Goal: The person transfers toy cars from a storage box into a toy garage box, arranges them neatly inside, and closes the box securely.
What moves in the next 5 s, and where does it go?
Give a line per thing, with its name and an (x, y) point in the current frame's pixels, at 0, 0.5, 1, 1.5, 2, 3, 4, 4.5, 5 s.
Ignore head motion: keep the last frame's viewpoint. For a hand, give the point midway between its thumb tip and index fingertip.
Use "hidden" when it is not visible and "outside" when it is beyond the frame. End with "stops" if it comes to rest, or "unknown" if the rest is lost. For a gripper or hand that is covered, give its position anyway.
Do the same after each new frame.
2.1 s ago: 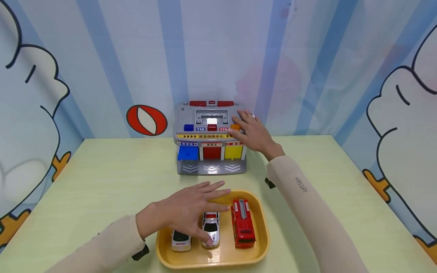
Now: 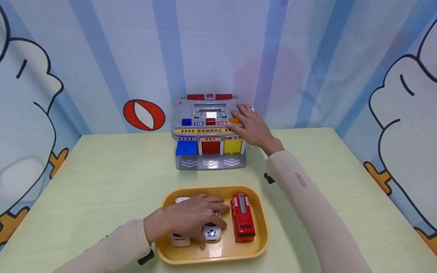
white toy police car: (212, 224) (214, 225) (215, 224) (216, 222) (218, 215) (203, 188) (180, 175) (169, 173) (168, 172)
left hand: (218, 231) (220, 233) (220, 233) (221, 229) (226, 220) (212, 196) (191, 182) (182, 178) (180, 179)

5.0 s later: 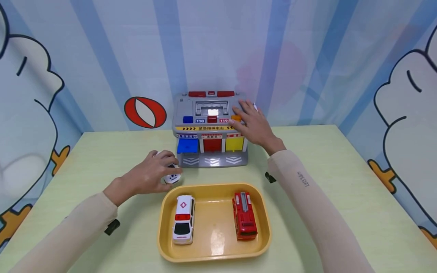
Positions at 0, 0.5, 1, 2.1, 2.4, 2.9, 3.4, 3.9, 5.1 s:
white toy police car: (169, 170) (179, 168) (190, 168) (193, 160) (194, 160) (192, 158) hidden hidden hidden
left hand: (182, 177) (189, 178) (199, 174) (198, 167) (196, 164) (195, 164) (196, 165) (191, 163) (190, 161)

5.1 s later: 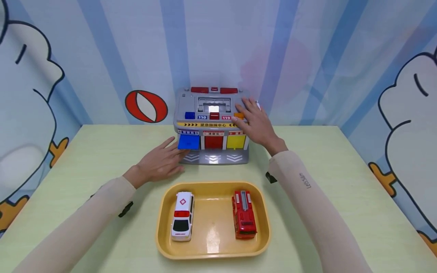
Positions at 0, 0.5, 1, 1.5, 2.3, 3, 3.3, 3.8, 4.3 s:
left hand: (191, 158) (180, 152) (181, 154) (189, 159) (193, 163) (195, 162) unknown

